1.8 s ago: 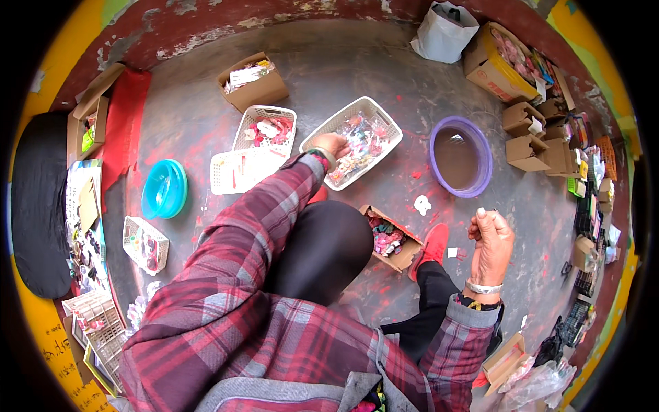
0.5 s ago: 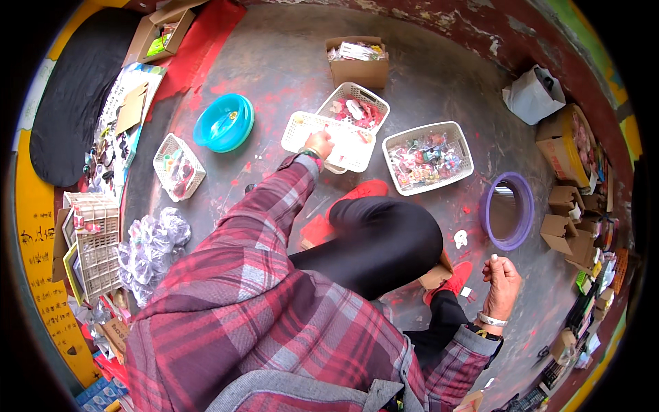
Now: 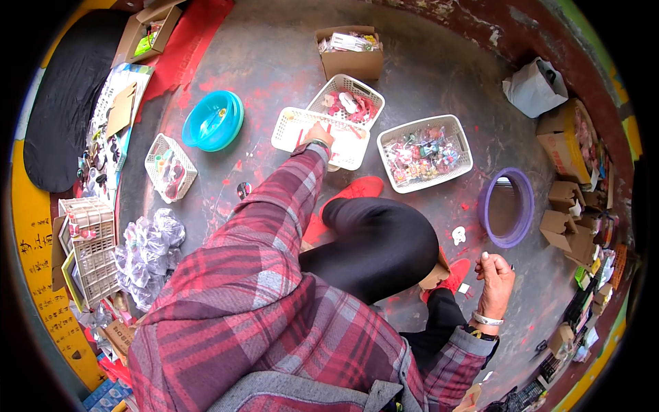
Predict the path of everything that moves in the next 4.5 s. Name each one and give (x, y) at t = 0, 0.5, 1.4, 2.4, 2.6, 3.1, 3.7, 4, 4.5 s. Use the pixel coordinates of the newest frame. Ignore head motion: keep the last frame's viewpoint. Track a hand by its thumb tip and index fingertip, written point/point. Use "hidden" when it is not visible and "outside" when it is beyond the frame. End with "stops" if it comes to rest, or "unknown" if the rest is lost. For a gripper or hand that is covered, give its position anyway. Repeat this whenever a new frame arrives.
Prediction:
small clear plastic bag: hidden hidden (461, 154) (534, 283) (531, 283) (500, 279) (495, 285) stops
left hand: (332, 139)/(320, 131) (349, 133)/(338, 127) (446, 146)/(446, 143) (505, 281)/(532, 285) (500, 283)/(527, 289) (495, 277)/(504, 261) (503, 276)/(499, 278) (501, 277)/(501, 279) (498, 286)/(490, 274)
right hand: (486, 253)/(480, 263) (480, 254)/(475, 262) (483, 258)/(475, 266) (547, 303)/(528, 276) (531, 291)/(523, 277) (501, 288)/(498, 281) (502, 287)/(501, 284) (497, 283)/(499, 285) (493, 278)/(504, 276)

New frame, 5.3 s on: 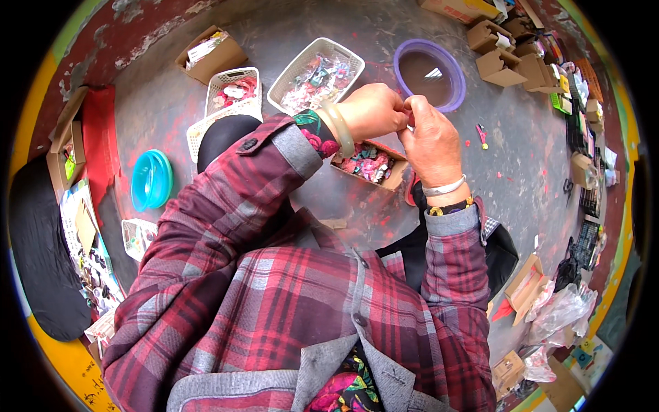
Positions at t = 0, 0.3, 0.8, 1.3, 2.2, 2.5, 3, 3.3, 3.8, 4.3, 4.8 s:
small clear plastic bag: (406, 115) (405, 113) (400, 88) (395, 88) (400, 81) (407, 105) (406, 120) (412, 119) (412, 124) (412, 127) (416, 129)
pink flower hair tie: hidden hidden hidden hidden (431, 142) (458, 133) (434, 118) (422, 112) (414, 116) (414, 125) (419, 122)
left hand: (403, 121)/(399, 116) (394, 114)/(393, 106) (382, 87)/(379, 82) (377, 88)/(374, 84) (383, 82)/(378, 80) (390, 103)/(387, 102) (402, 121)/(399, 116) (405, 120)/(402, 118) (405, 113)/(406, 111) (408, 117)/(410, 119) (415, 109)/(417, 115)
right hand: (406, 121)/(413, 109) (408, 118)/(413, 99) (378, 144)/(377, 145) (356, 140)/(353, 143) (444, 135)/(436, 128) (468, 132)/(458, 124) (447, 116)/(441, 110) (434, 119)/(435, 108) (431, 125)/(427, 116) (426, 129)/(423, 123) (426, 121)/(423, 116)

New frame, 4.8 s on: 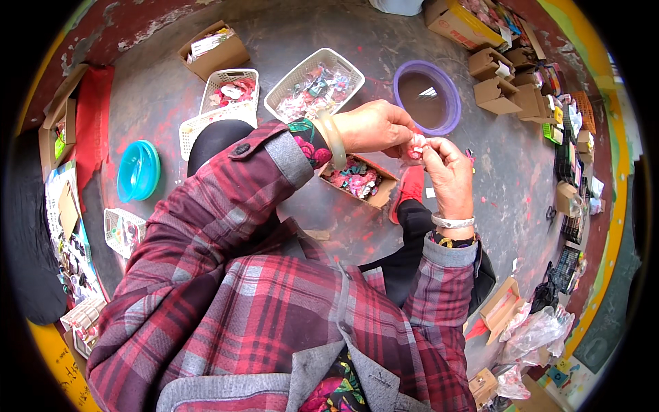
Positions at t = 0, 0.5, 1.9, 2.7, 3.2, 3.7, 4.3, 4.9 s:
small clear plastic bag: (412, 154) (413, 155) (407, 156) (420, 147) (419, 144) stops
pink flower hair tie: (416, 147) (414, 154) (406, 157) (426, 144) (420, 143) (428, 143) (421, 143) (419, 144)
left hand: (415, 135)/(414, 141) (419, 144)/(415, 146) (409, 159)/(405, 159) (425, 139)/(423, 144) (420, 124)/(418, 135) (427, 121)/(419, 138) (424, 123)/(418, 137) (416, 114)/(426, 123)
right hand: (423, 148)/(420, 142) (424, 146)/(425, 145) (423, 144)/(422, 147) (449, 134)/(443, 134) (440, 137)/(436, 134) (445, 132)/(440, 133) (442, 130)/(436, 127) (444, 135)/(434, 132)

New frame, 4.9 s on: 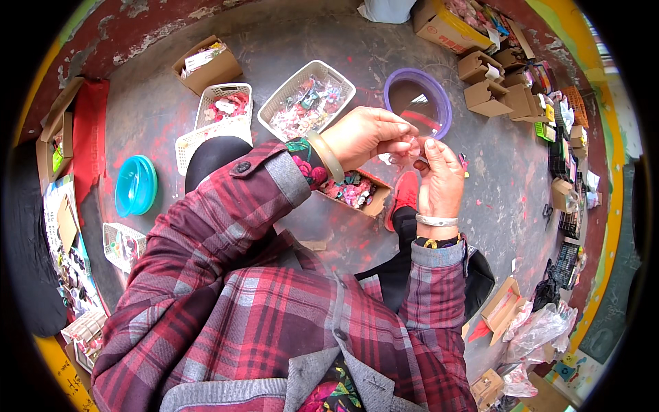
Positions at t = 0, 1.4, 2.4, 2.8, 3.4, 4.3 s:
small clear plastic bag: (411, 150) (406, 154) (402, 155) (383, 131) (388, 113) (387, 110)
pink flower hair tie: (409, 152) (401, 161) (396, 158) (378, 139) (379, 120) (379, 120)
thin red adhesive backing strip: hidden hidden (429, 146) (442, 143) hidden hidden
left hand: (404, 124)/(415, 132) (407, 145)/(410, 152) (404, 141)/(409, 148) (386, 116)/(391, 126) (379, 92)/(386, 99) (378, 93)/(388, 101)
right hand: (433, 142)/(423, 139) (414, 150)/(417, 141) (437, 145)/(437, 142) (459, 143)/(459, 141) (351, 151)/(352, 152) (405, 142)/(404, 150)

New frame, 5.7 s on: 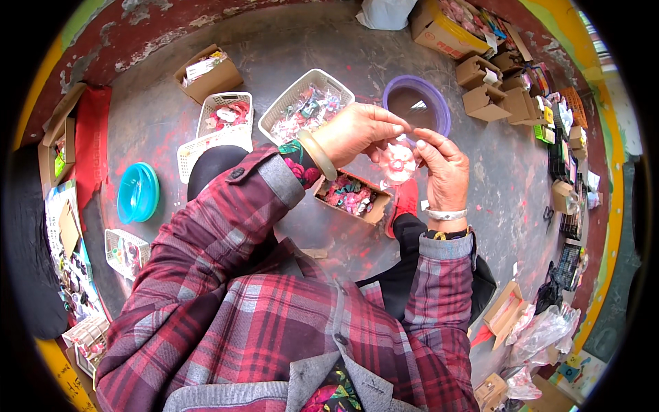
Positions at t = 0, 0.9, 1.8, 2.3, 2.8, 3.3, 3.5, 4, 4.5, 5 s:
small clear plastic bag: (398, 158) (401, 148) (399, 160) (405, 157) (393, 157) (298, 94) (294, 129) hidden hidden hidden
pink flower hair tie: (397, 162) (398, 153) (398, 164) (404, 159) (394, 159) (299, 94) (295, 131) hidden hidden hidden
left hand: (399, 128)/(406, 131) (401, 123)/(407, 113) (407, 134)/(402, 142) (406, 134)/(407, 136) (400, 132)/(400, 139) (289, 80)/(290, 82) (289, 120)/(289, 120) (293, 120)/(289, 117) (261, 52)/(257, 53) (193, 180)/(194, 182)
right hand: (421, 145)/(418, 132) (435, 138)/(429, 126) (425, 141)/(419, 144) (431, 139)/(425, 139) (417, 141)/(418, 145) (432, 139)/(429, 147) (426, 141)/(424, 150) (404, 146)/(406, 157) (417, 137)/(415, 151) (451, 168)/(443, 181)

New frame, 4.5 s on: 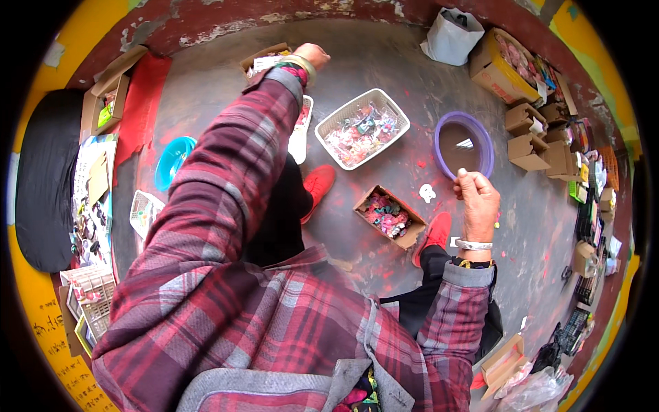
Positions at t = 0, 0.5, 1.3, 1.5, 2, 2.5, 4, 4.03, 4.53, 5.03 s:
small clear plastic bag: hidden hidden hidden hidden hidden (263, 143) (447, 204) (446, 205) (440, 212) (443, 217)
left hand: (325, 60)/(320, 61) (235, 169)/(235, 171) (274, 152)/(265, 148) (274, 151)/(263, 145) (267, 147)/(265, 150) (267, 145)/(267, 145) (443, 188)/(439, 190) (442, 189)/(438, 191) (435, 205)/(442, 206) (442, 213)/(443, 211)
right hand: (462, 170)/(458, 182) (487, 204)/(478, 216) (454, 182)/(449, 200) (447, 181)/(445, 200) (445, 181)/(443, 200) (442, 187)/(440, 204) (456, 212)/(453, 204) (455, 212)/(452, 205) (446, 216)/(446, 210) (441, 211)/(446, 209)

